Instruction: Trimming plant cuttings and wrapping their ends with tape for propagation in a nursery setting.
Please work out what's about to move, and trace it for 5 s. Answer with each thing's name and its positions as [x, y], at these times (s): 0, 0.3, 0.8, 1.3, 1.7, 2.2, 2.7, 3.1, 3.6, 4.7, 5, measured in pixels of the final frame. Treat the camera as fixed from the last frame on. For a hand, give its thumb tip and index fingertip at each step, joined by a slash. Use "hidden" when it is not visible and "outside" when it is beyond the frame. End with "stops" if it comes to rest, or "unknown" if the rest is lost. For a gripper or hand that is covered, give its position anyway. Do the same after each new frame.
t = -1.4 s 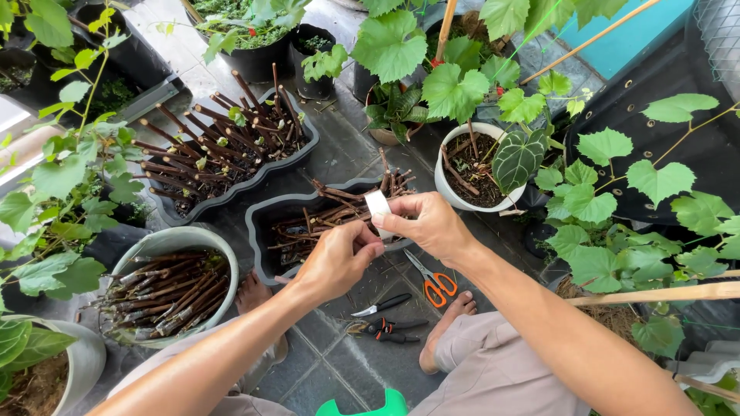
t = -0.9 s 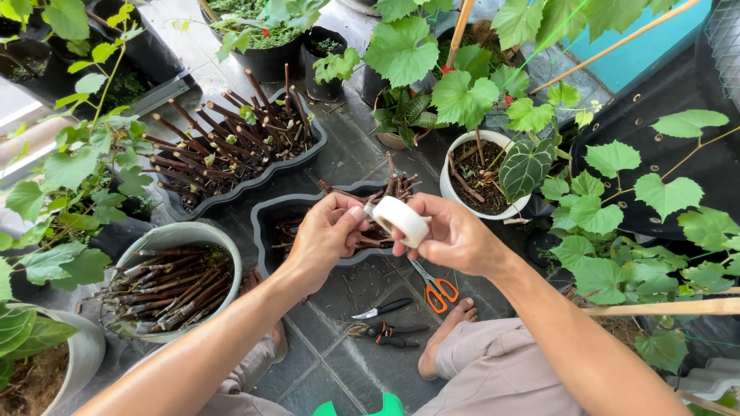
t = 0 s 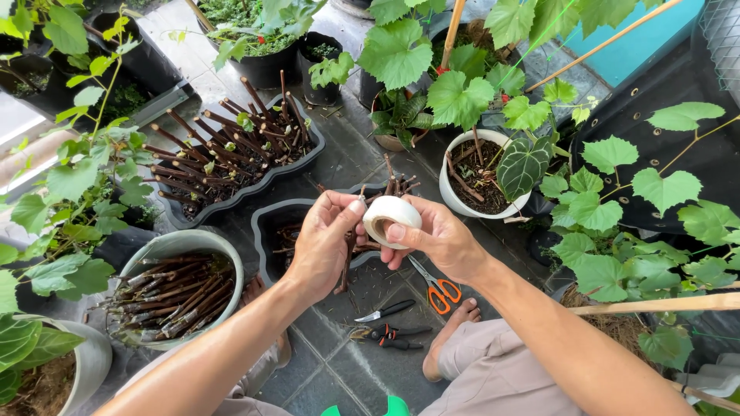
white tape roll: [392, 221] [413, 218] [417, 218] [425, 222] [431, 217] [434, 208] [416, 217] [422, 213] [426, 212] [405, 225] [408, 222]
brown plant cutting: [349, 245] [344, 249] [350, 243] [367, 222] [374, 231] [377, 228] [370, 221] [364, 217] [366, 219] [364, 227] [362, 248]
left hand: [359, 202]/[359, 204] [356, 199]/[362, 203] [365, 206]/[370, 206] [374, 216]/[377, 216] [381, 226]/[384, 225] [383, 223]/[387, 219] [372, 215]/[385, 207] [366, 215]/[374, 209] [368, 215]/[375, 210] [371, 212]/[372, 194] [367, 214]/[379, 200]
right hand: [385, 227]/[385, 235] [400, 224]/[414, 232] [401, 234]/[429, 233] [406, 241]/[432, 236] [420, 229]/[439, 228] [432, 207]/[436, 215] [416, 192]/[408, 208] [432, 182]/[417, 206] [438, 183]/[417, 209] [417, 199]/[396, 220] [421, 190]/[402, 219]

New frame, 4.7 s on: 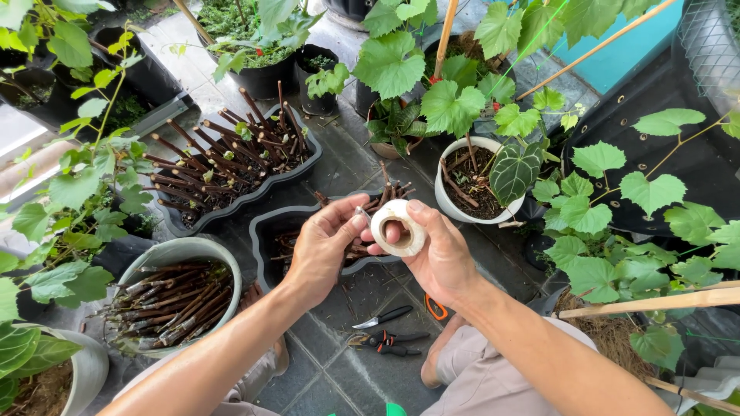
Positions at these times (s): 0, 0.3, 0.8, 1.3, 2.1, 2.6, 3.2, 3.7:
white tape roll: [398, 228] [400, 224] [395, 217] [380, 223] [393, 226] [393, 227] [395, 231] [358, 303]
brown plant cutting: [358, 231] [357, 251] [355, 243] [337, 244] [334, 241] [353, 247] [353, 252] [306, 245]
left hand: [365, 216]/[366, 199] [361, 218]/[373, 205] [361, 217]/[355, 210] [349, 212]/[342, 204] [336, 213]/[355, 208] [354, 217]/[354, 213] [375, 234]/[363, 228] [320, 207]/[306, 213]
right hand: [408, 202]/[389, 223] [412, 194]/[394, 221] [418, 195]/[394, 218] [372, 255]/[374, 225] [378, 232]/[391, 238] [376, 232]/[388, 239] [378, 234]/[396, 246] [353, 321]/[374, 321]

